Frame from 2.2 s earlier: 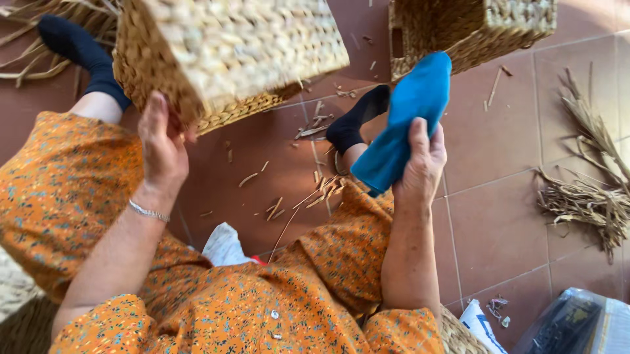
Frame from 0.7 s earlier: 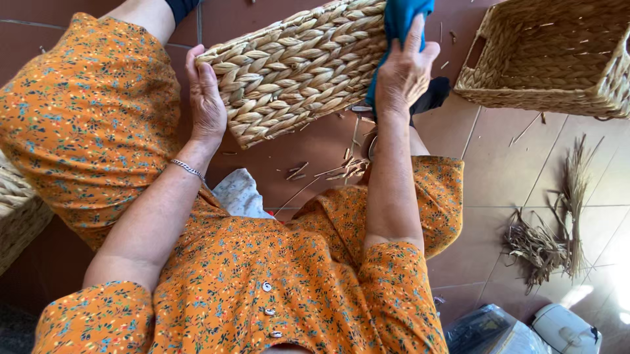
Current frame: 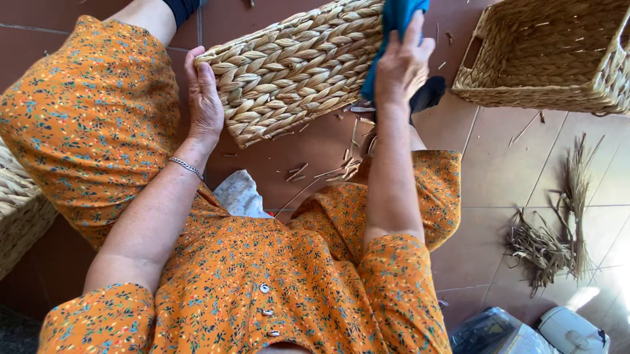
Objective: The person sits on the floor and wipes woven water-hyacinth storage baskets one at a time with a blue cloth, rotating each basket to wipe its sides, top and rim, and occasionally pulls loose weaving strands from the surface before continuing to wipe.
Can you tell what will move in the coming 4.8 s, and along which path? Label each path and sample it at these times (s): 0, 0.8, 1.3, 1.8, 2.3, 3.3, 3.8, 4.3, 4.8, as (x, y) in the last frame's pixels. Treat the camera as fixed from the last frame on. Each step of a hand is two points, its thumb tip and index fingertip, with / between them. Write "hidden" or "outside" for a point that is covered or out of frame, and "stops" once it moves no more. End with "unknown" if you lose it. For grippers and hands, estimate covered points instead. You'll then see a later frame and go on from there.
woven water-hyacinth basket: (293, 71) (303, 84) (306, 94) (310, 90) (300, 91) (284, 148) (312, 138) (312, 131) (301, 105)
blue cloth: (396, 29) (385, 51) (349, 61) (228, 108) (396, 63) (369, 152) (262, 150) (433, 113) (398, 128)
left hand: (201, 51)/(203, 33) (203, 61)/(206, 43) (209, 77)/(210, 56) (201, 72)/(206, 51) (207, 73)/(208, 52) (177, 130)/(189, 128) (231, 152)/(244, 139) (223, 137)/(246, 127) (256, 141)/(240, 102)
right hand: (396, 19)/outside (371, 46)/(408, 22) (351, 63)/(370, 33) (240, 139)/(228, 108) (388, 56)/(421, 38) (362, 155)/(383, 136) (281, 186)/(269, 163) (443, 112)/(443, 100) (401, 115)/(403, 106)

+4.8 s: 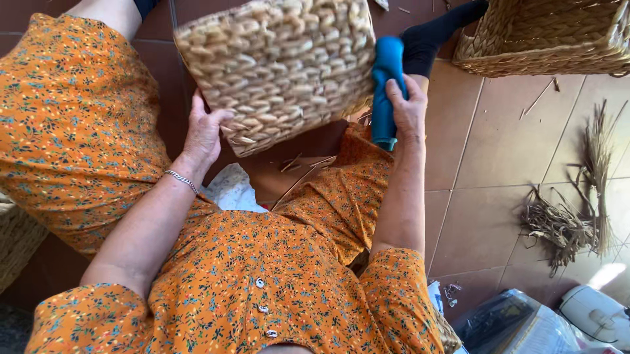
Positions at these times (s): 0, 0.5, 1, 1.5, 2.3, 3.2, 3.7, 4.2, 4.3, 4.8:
woven water-hyacinth basket: (281, 69) (286, 64) (276, 66) (279, 57) (279, 72) (279, 72) (279, 72) (286, 66) (286, 64) (275, 55)
blue cloth: (386, 87) (232, 93) (364, 19) outside (346, 48) (349, 68) (231, 110) (255, 79) (225, 94) (366, 15)
left hand: (233, 108)/(214, 68) (191, 66)/(226, 71) (194, 58)/(209, 49) (193, 56)/(212, 51) (102, 169)/(66, 157) unknown
right hand: (387, 71)/(389, 61) (245, 118)/(232, 88) (350, 17)/outside (325, 3)/outside (343, 63)/(358, 30) (336, 77)/(360, 54) (261, 117)/(245, 88) (265, 103)/(256, 64) (248, 116)/(226, 82) outside

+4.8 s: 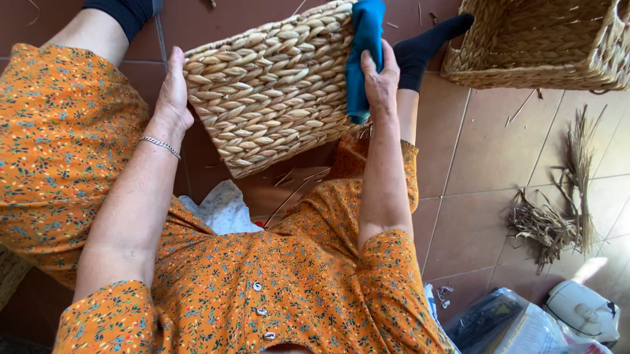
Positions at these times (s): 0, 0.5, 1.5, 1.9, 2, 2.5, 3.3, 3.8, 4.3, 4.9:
woven water-hyacinth basket: (276, 88) (280, 79) (275, 117) (284, 113) (279, 117) (286, 115) (281, 115) (278, 119) (272, 123) (280, 119)
blue cloth: (363, 54) (391, 110) (377, 74) (180, 146) (258, 100) (190, 144) (174, 168) (337, 104) (347, 96) (218, 150)
left hand: (174, 41)/(206, 47) (221, 142)/(179, 94) (252, 186)/(176, 136) (241, 187)/(193, 144) (244, 189)/(178, 139) (241, 180)/(190, 144) (239, 187)/(194, 147) (245, 190)/(176, 140) (244, 193)/(175, 145) (239, 189)/(184, 145)
right hand: (363, 37)/(378, 18) (404, 99)/(411, 85) (358, 83)/(390, 67) (222, 161)/(200, 139) (285, 131)/(279, 101) (217, 171)/(208, 144) (207, 184)/(190, 163) (324, 131)/(345, 110) (347, 113)/(365, 92) (259, 166)/(247, 143)

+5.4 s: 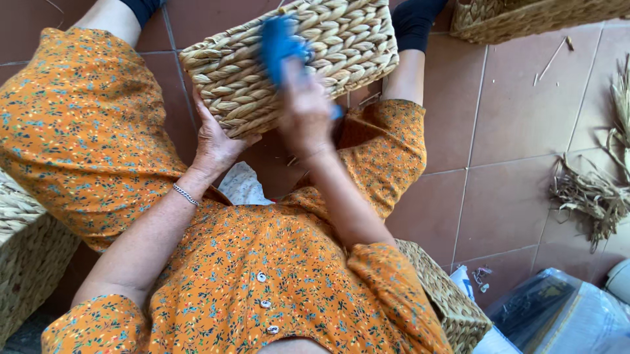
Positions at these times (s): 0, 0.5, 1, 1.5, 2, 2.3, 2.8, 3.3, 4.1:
woven water-hyacinth basket: (288, 61) (287, 66) (289, 68) (299, 68) (302, 81) (339, 90) (299, 104) (300, 110) (282, 84)
blue cloth: (282, 49) (400, 42) (238, 120) (400, 80) (402, 94) (412, 116) (293, 204) (356, 47) (287, 0)
left hand: (257, 136)/(190, 87) (259, 139)/(193, 87) (255, 141)/(196, 95) (253, 111)/(231, 101) outside/(346, 11) (313, 54)/(300, 71) (243, 147)/(248, 141) (243, 131)/(255, 135) (219, 94)/(232, 79)
right hand: (290, 87)/(295, 55) (381, 60)/(409, 39) (269, 142)/(256, 119) (414, 68)/(410, 57) (411, 95)/(404, 84) (417, 133)/(410, 124) (296, 233)/(305, 213) (342, 58)/(379, 16) (278, 35)/outside

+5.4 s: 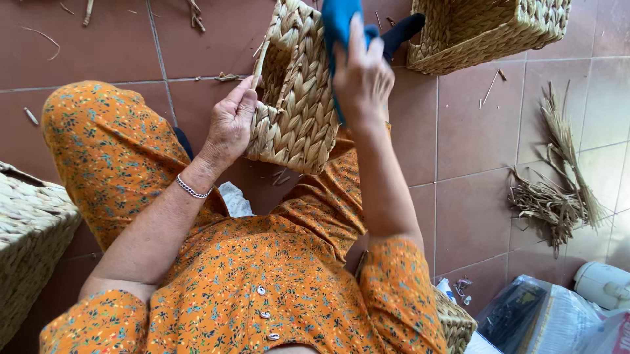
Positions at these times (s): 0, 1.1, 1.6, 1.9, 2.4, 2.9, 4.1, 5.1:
woven water-hyacinth basket: (298, 87) (304, 71) (301, 87) (309, 82) (299, 88) (307, 81) (303, 87) (319, 93)
blue cloth: (343, 31) (268, 112) (356, 21) (289, 140) (348, 28) (279, 91) (314, 67) (375, 140)
left hand: (254, 89)/(259, 75) (218, 74)/(260, 85) (256, 90)/(267, 94) (250, 85)/(261, 91) (248, 88)/(265, 100) (238, 81)/(259, 99) (254, 95)/(265, 105) (258, 93)/(263, 103)
right hand: (334, 47)/(355, 14) (278, 141)/(274, 110) (348, 25)/outside (299, 159)/(297, 131) (339, 32)/(359, 4) (290, 120)/(294, 89) (307, 104)/(322, 73) (377, 156)/(382, 134)

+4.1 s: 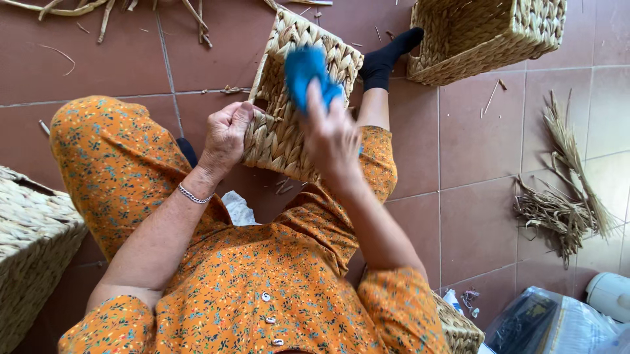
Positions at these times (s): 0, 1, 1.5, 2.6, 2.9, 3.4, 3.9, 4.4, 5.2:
woven water-hyacinth basket: (300, 96) (319, 103) (298, 109) (282, 124) (293, 118) (291, 121) (291, 122) (297, 116) (298, 117)
blue cloth: (309, 77) (371, 148) (249, 146) (334, 90) (242, 156) (313, 86) (349, 87) (257, 151) (280, 115)
left hand: (251, 104)/(262, 114) (255, 103)/(260, 112) (229, 122)/(224, 138) (230, 115)/(227, 130) (228, 116)/(224, 138) (229, 116)/(227, 132) (232, 116)/(228, 132) stops
right hand: (304, 113)/(317, 82) (374, 163)/(378, 141) (268, 167)/(255, 148) (330, 82)/(342, 66) (254, 178)/(247, 156) (306, 108)/(317, 87) (343, 85)/(356, 67) (277, 164)/(269, 147) (300, 133)/(292, 115)

